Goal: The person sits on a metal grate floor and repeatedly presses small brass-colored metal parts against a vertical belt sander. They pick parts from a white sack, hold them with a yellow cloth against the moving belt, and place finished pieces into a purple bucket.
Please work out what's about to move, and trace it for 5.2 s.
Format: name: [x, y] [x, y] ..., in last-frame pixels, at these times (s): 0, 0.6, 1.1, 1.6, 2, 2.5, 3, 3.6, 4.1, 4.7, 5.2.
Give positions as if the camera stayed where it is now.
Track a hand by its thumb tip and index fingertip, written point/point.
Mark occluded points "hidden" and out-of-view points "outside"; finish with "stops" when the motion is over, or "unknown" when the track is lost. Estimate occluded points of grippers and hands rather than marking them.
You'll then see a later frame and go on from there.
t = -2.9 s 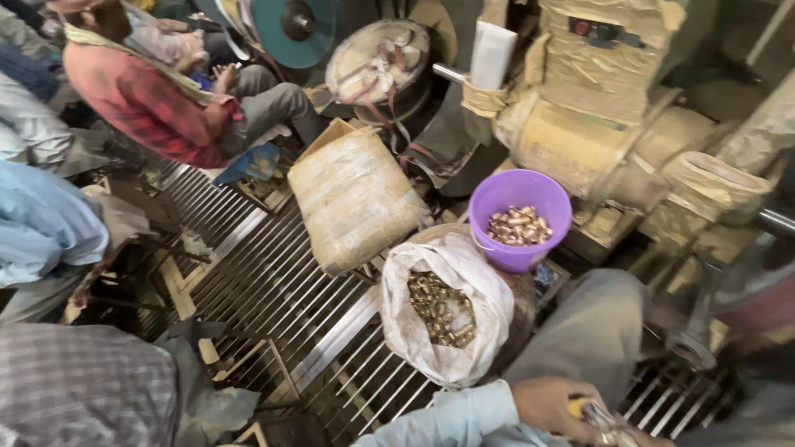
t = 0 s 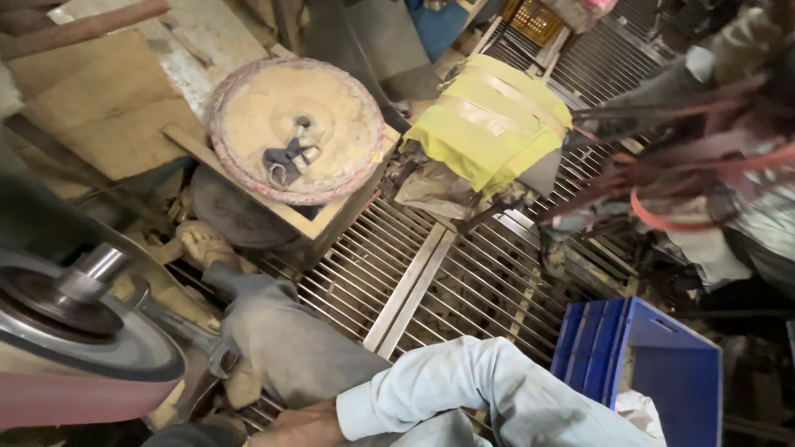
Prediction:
small brass fitting: hidden hidden outside outside outside [233, 410] [196, 383] [198, 378] [211, 388] [199, 389] [196, 375]
metal holder tool: hidden hidden [292, 443] outside [289, 422] [247, 391] [207, 367] [208, 362] [225, 369] [208, 373] [209, 360]
right hand: outside [258, 445]/outside outside/[280, 438] outside [288, 434]/[285, 421] [254, 396]/[238, 389] [212, 369]/[201, 365] [207, 365]/[206, 362] [221, 361]/[239, 367] [213, 372]/[206, 365] [205, 354]/[222, 352]

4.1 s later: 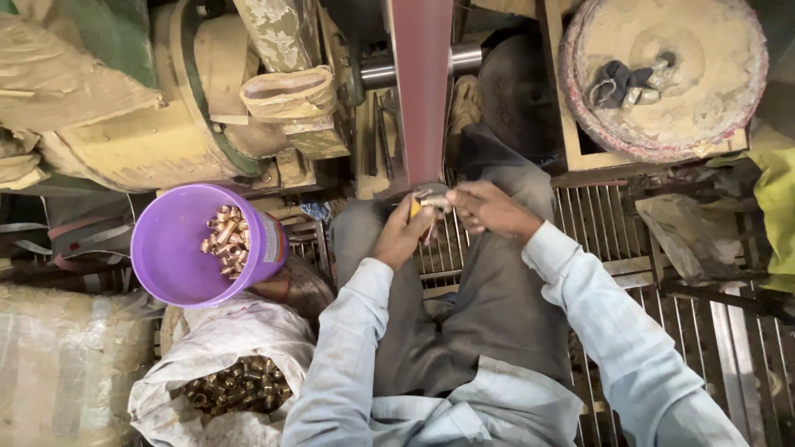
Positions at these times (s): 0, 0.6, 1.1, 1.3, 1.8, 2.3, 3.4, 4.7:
small brass fitting: [429, 202] [430, 195] [427, 185] stops
metal holder tool: [447, 201] [450, 192] [444, 185] [444, 185] [452, 189] [449, 181] stops
left hand: [429, 208]/[435, 197] [431, 203]/[441, 197] [428, 190]/[439, 189] [428, 188]/[440, 189] [433, 197]/[441, 189] [432, 191]/[441, 187] [432, 185]/[443, 183] [434, 196]/[444, 186]
right hand: [452, 193]/[453, 210] [455, 195]/[452, 187] [448, 179]/[453, 189] [447, 177]/[451, 193] [453, 186]/[451, 182] [451, 188]/[448, 175] [449, 168]/[447, 188] [454, 193]/[448, 179]

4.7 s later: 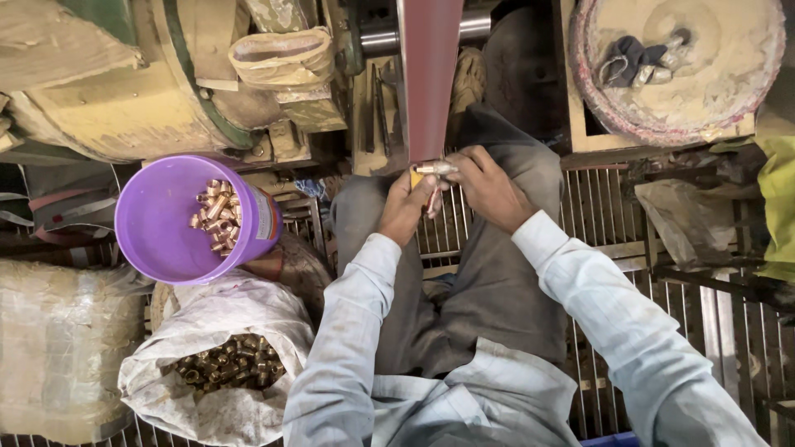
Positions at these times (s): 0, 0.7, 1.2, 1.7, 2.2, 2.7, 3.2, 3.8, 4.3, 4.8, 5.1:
small brass fitting: [426, 168] [424, 164] [425, 162] [424, 164] [431, 189] [419, 274] [408, 287] [413, 272] [425, 175] [423, 167] [424, 209]
metal holder tool: [446, 168] [442, 162] [442, 162] [445, 164] [459, 194] [450, 278] [439, 293] [443, 274] [446, 176] [441, 168] [444, 213]
left hand: [431, 179]/[442, 169] [431, 169]/[441, 165] [432, 167]/[442, 165] [432, 168]/[441, 167] [435, 201]/[441, 186] [428, 287]/[432, 255] [416, 309]/[412, 265] [422, 290]/[421, 252] [432, 185]/[442, 179] [429, 171]/[441, 169] [424, 216]/[435, 203]
right hand: [453, 176]/[447, 162] [449, 160]/[450, 161] [447, 151]/[450, 171] [450, 145]/[443, 167] [459, 177]/[471, 208] [451, 294]/[454, 263] [445, 305]/[443, 299] [450, 287]/[448, 260] [456, 180]/[452, 168] [448, 158]/[450, 176] [457, 203]/[461, 228]

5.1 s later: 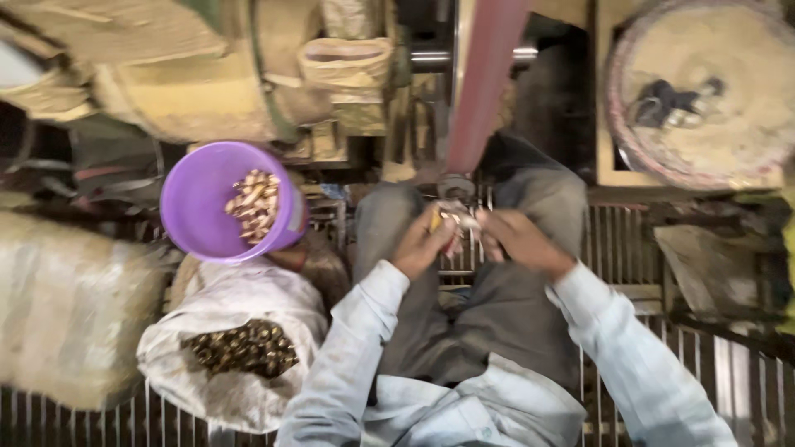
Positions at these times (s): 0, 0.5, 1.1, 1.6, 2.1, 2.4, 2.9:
small brass fitting: [450, 216] [393, 294] hidden hidden hidden hidden hidden
metal holder tool: [468, 222] [419, 291] [433, 256] [429, 281] [422, 280] [421, 289] [415, 305]
left hand: [450, 221]/[461, 212] [404, 305]/[404, 290] [263, 255]/[279, 261] [156, 196]/[151, 201] [237, 331]/[225, 330] [252, 327]/[246, 325] [266, 333]/[268, 319]
right hand: [482, 213]/[482, 238] [418, 300]/[418, 324] [424, 266]/[424, 256] [429, 293]/[431, 275] [430, 290]/[423, 286] [428, 299]/[422, 294] [419, 320]/[408, 309]

